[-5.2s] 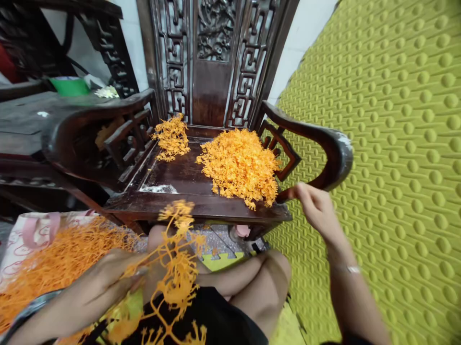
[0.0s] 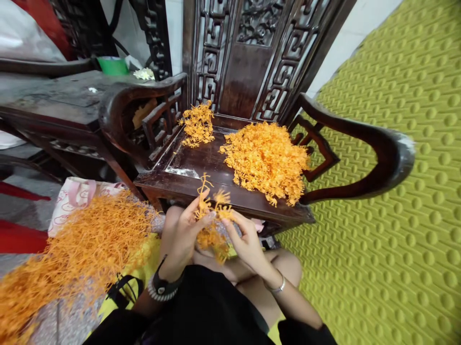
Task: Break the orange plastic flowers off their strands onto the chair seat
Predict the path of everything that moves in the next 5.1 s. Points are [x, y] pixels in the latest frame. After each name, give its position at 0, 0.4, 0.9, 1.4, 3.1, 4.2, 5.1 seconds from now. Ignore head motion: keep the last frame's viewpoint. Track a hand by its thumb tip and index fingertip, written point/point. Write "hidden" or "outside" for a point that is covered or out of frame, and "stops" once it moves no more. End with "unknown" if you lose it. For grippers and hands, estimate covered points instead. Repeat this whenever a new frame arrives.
orange plastic flower strand: [212, 222] [220, 234] [232, 241] [245, 301] [224, 301] [211, 261] [203, 231]
right hand: [222, 220]/[219, 219] [276, 199]/[272, 212] [295, 213]/[292, 215] unknown

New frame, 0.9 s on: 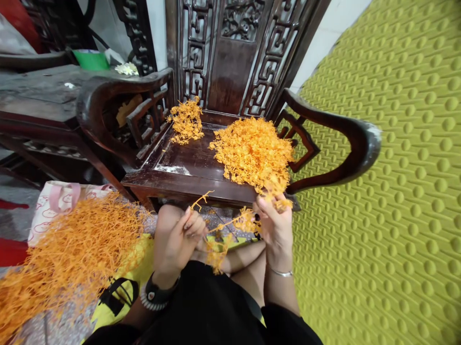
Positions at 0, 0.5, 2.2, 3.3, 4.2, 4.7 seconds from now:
orange plastic flower strand: [223, 230] [237, 282] [217, 286] [204, 251] [195, 223] [191, 209]
left hand: [192, 210]/[187, 228] [189, 240]/[172, 255] [215, 247]/[208, 267] [205, 219]/[199, 235] unknown
right hand: [280, 199]/[278, 202] outside/[384, 285] [381, 156]/[328, 173] [309, 139]/[294, 159] [295, 117]/[296, 128] [206, 238]/[211, 183]

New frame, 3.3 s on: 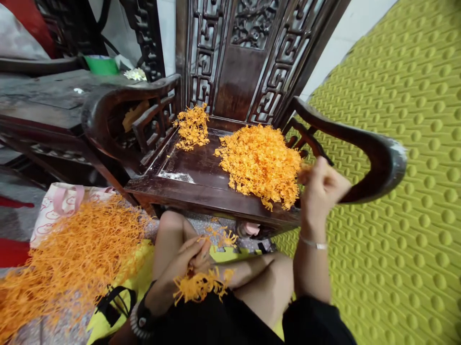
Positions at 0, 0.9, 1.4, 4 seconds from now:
orange plastic flower strand: [205, 273] [197, 240] [193, 224] [229, 238]
right hand: [324, 155]/[306, 176] [308, 130]/[307, 141] [208, 258]/[216, 198] [236, 238]/[224, 244]

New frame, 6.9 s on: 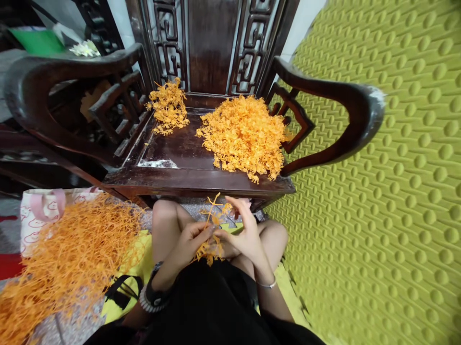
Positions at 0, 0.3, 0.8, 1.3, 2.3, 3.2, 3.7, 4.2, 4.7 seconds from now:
orange plastic flower strand: [212, 233] [218, 238] [203, 254] [209, 231] [199, 232] [203, 235] [205, 224] [208, 215] [201, 209]
left hand: [217, 226]/[216, 239] [221, 231]/[216, 248] [206, 234]/[197, 257] [214, 224]/[212, 238] [202, 222]/[194, 252] [197, 221]/[213, 221] [187, 202]/[201, 190] [197, 195]/[210, 184] [193, 194]/[205, 187]
right hand: [218, 225]/[227, 198] [229, 217]/[226, 219] [377, 230]/[344, 205] [214, 217]/[209, 215] [202, 198]/[210, 213] [268, 133]/[271, 120] [264, 139]/[264, 134] [264, 151]/[254, 151] [257, 125]/[264, 110]

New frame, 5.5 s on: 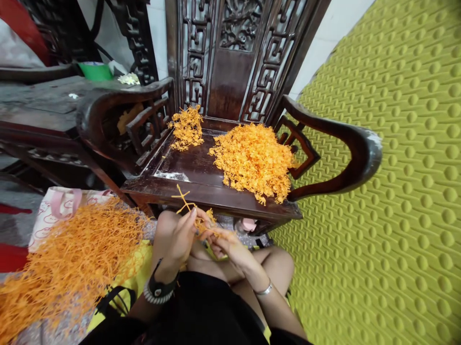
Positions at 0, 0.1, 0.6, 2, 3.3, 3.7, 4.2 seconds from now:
orange plastic flower strand: [200, 218] [202, 225] [189, 259] [171, 266] [169, 234] [123, 264] [166, 249]
left hand: [196, 208]/[207, 218] [186, 202]/[189, 218] [156, 211]/[146, 240] [124, 208]/[135, 232] [118, 189]/[140, 214] [1, 209]/[47, 226] [102, 187]/[144, 235]
right hand: [210, 234]/[204, 241] [212, 234]/[205, 244] [205, 283]/[210, 302] [190, 267]/[195, 282] [195, 268]/[208, 282] [259, 246]/[255, 246] [230, 178]/[230, 168]

